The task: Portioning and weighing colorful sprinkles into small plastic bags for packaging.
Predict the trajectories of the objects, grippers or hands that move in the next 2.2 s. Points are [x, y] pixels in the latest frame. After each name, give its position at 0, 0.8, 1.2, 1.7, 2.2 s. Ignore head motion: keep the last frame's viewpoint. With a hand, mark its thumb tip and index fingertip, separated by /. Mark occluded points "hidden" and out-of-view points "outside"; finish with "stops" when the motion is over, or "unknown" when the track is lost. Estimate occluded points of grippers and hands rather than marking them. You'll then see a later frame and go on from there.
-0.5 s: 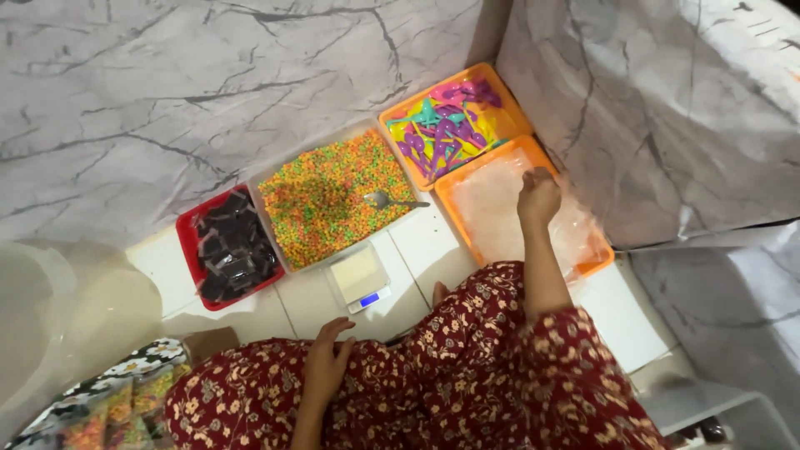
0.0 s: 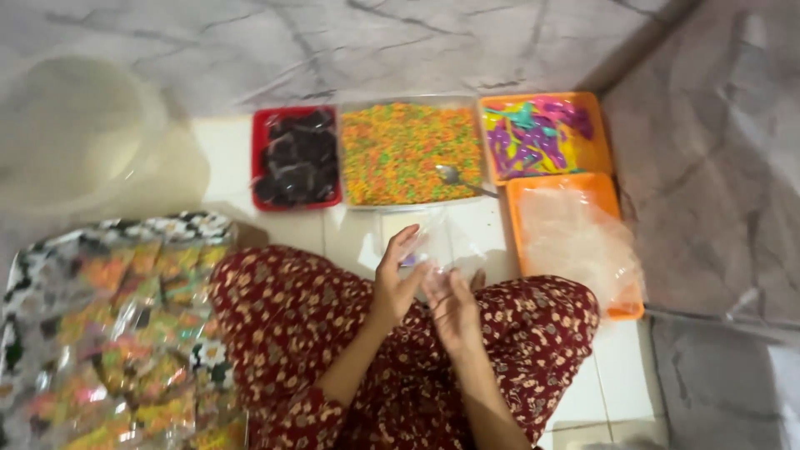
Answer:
small clear plastic bag: [440, 250] [402, 261] [412, 266] [418, 297] [439, 274]
left hand: [435, 263]/[417, 224] [407, 268]/[399, 224] [393, 282]/[403, 239] [432, 326]/[443, 273] [443, 282]/[438, 247]
right hand: [457, 274]/[454, 275] [409, 262]/[407, 258] [425, 261]/[429, 261] [424, 309]/[429, 312] [477, 258]/[472, 248]

